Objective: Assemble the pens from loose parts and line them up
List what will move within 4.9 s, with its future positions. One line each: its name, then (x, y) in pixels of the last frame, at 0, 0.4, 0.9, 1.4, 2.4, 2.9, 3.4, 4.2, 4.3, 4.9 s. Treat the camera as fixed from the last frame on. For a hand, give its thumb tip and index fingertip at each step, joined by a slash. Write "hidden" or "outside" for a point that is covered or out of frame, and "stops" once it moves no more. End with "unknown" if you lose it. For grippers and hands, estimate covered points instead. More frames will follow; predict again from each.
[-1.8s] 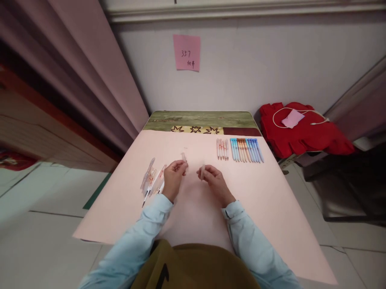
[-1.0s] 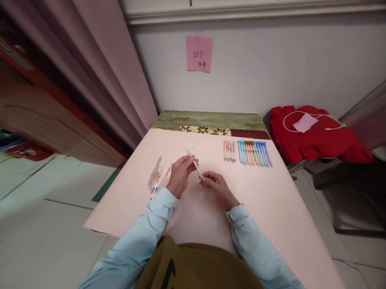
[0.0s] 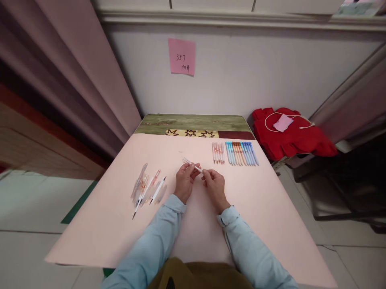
pink patterned pen: (194, 166) (192, 166) (191, 166) (191, 164) (191, 166) (191, 166) (193, 162) (211, 150) (212, 151) (211, 154)
left hand: (195, 164)/(192, 165) (193, 164)/(190, 164) (192, 163)/(190, 164) (192, 163)/(190, 164) (192, 164)/(191, 165) (193, 164)/(193, 166) (196, 166)/(195, 166) (213, 150)/(211, 151) (213, 150)/(211, 152) (183, 166)/(183, 167)
right hand: (204, 170)/(203, 177) (200, 173)/(203, 172) (201, 172)/(203, 175) (202, 172)/(201, 175) (200, 173)/(201, 177) (198, 174)/(200, 179) (198, 173)/(199, 175) (210, 166)/(205, 175) stops

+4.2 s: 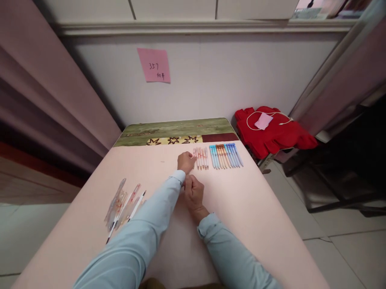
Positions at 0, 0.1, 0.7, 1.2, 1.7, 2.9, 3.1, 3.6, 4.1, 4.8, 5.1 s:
pink patterned pen barrel: (134, 193) (134, 193) (134, 193) (134, 193) (134, 193) (170, 199) (175, 197) (180, 194) (183, 188) (177, 188) (187, 183)
white ink refill: (136, 208) (136, 208) (136, 208) (136, 208) (136, 208) (136, 208) (136, 208) (147, 202) (160, 194) (154, 180) (158, 180)
left hand: (196, 158)/(194, 158) (196, 157)/(195, 159) (162, 180)/(162, 180) (124, 216)/(120, 218) (99, 225)/(99, 225) (168, 205)/(166, 207) (166, 205)/(165, 204) (145, 201)/(144, 202) (154, 182)/(157, 187) (152, 176)/(153, 176) (154, 176)/(156, 177)
right hand: (189, 176)/(185, 187) (189, 176)/(186, 187) (192, 177)/(188, 187) (192, 180)/(190, 191) (192, 183)/(190, 194) (168, 203)/(171, 208) (174, 196)/(174, 204) (180, 189)/(179, 198) (182, 187)/(181, 190) (177, 190)/(174, 194) (179, 186)/(182, 187)

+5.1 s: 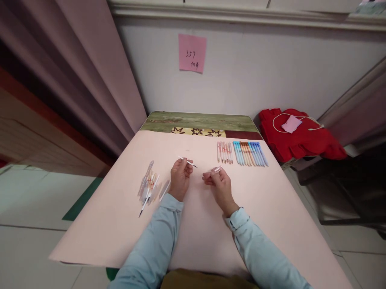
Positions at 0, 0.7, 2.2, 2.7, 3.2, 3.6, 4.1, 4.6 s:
white ink refill: (189, 163) (153, 171) (164, 187) (184, 181) (190, 170) (189, 165) (181, 164) (182, 163)
translucent pen grip section: (164, 189) hidden hidden (191, 175) (204, 168) (205, 168) (198, 174) (198, 173)
left hand: (187, 159)/(187, 161) (161, 174)/(160, 176) (163, 196)/(163, 198) (189, 182)/(187, 184) (205, 166)/(199, 172) (192, 160)/(196, 161) (182, 158)/(184, 157) (184, 159)/(186, 157)
right hand: (211, 172)/(211, 174) (212, 176)/(211, 172) (215, 174)/(213, 172) (215, 177)/(216, 180) (208, 173)/(209, 172) (210, 173)/(211, 177) (204, 179)/(207, 183) (204, 180)/(207, 183)

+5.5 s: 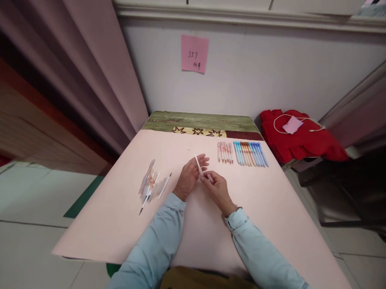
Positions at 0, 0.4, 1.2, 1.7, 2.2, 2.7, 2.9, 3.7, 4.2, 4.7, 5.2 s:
pink patterned pen barrel: (208, 178) (210, 170) (207, 167) (183, 155) (182, 155) (192, 158) stops
white ink refill: (198, 166) (219, 157) (227, 156) (196, 168) (195, 168) hidden hidden hidden hidden hidden hidden
translucent pen grip section: (201, 175) (216, 166) (223, 163) (200, 175) (199, 174) (202, 171) stops
left hand: (194, 159)/(203, 156) (209, 172)/(207, 171) (211, 171)/(209, 171) (183, 156)/(185, 154) (183, 155)/(184, 152) (192, 158)/(192, 156) (194, 159)/(193, 157) (195, 159)/(195, 160) stops
right hand: (202, 178)/(202, 178) (215, 170)/(212, 166) (220, 168)/(217, 165) (202, 180)/(202, 181) (202, 180)/(203, 181) (205, 176)/(208, 173) (205, 176)/(209, 174) (206, 175)/(209, 174) (207, 174)/(207, 177) stops

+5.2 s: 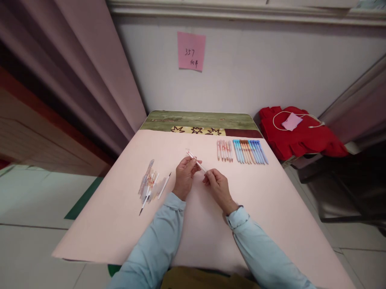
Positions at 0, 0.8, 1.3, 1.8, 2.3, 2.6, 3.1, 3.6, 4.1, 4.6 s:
pink patterned pen barrel: (192, 157) (193, 158) (195, 159) (197, 156) (201, 156) (202, 156) (201, 155) (200, 156) (212, 146) (216, 151)
translucent pen grip section: (203, 169) (203, 170) (202, 171) (204, 170) (203, 172) (203, 172) (204, 170) (203, 168) (212, 156) (216, 158)
left hand: (196, 159)/(196, 160) (196, 159)/(196, 160) (197, 160)/(197, 160) (203, 162)/(201, 163) (205, 166)/(203, 167) (205, 166)/(204, 169) (202, 162)/(204, 166) (205, 159)/(202, 161) (215, 149)/(213, 149) (213, 155)/(212, 155)
right hand: (208, 172)/(206, 177) (206, 173)/(205, 176) (206, 175)/(204, 181) (205, 175)/(206, 175) (202, 177)/(203, 177) (202, 177)/(203, 178) (203, 176)/(204, 176) (225, 164)/(216, 168) (229, 161)/(219, 166) (229, 161)/(219, 166)

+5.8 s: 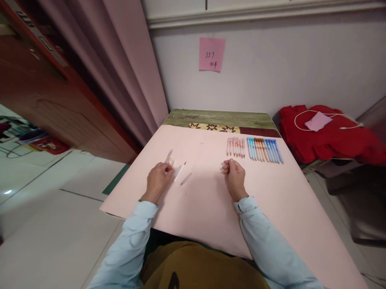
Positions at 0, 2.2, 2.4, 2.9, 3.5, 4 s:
white ink refill: (180, 172) (219, 169) stops
orange patterned pen barrel: (169, 166) (169, 166) (169, 166) (184, 166) (189, 167) (184, 167)
right hand: (233, 160)/(225, 164) (218, 166)/(219, 172) stops

